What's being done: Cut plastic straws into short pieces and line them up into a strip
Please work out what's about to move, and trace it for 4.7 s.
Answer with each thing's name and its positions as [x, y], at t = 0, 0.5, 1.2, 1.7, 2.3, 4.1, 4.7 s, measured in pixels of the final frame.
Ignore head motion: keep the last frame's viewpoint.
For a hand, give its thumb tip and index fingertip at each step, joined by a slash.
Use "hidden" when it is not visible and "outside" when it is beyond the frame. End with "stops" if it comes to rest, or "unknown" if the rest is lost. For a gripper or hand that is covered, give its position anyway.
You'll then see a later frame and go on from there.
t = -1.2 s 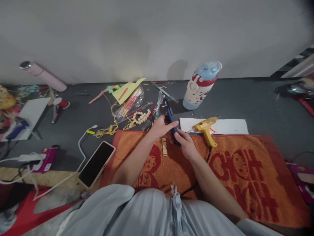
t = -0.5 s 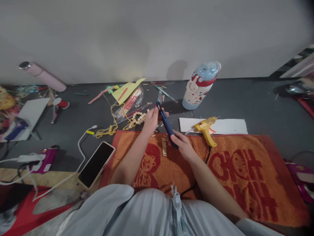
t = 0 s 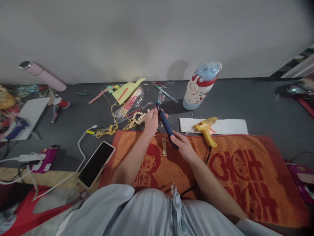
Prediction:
right hand: [170, 136]/[166, 135] [170, 136]/[168, 127] [170, 138]/[169, 127] unknown

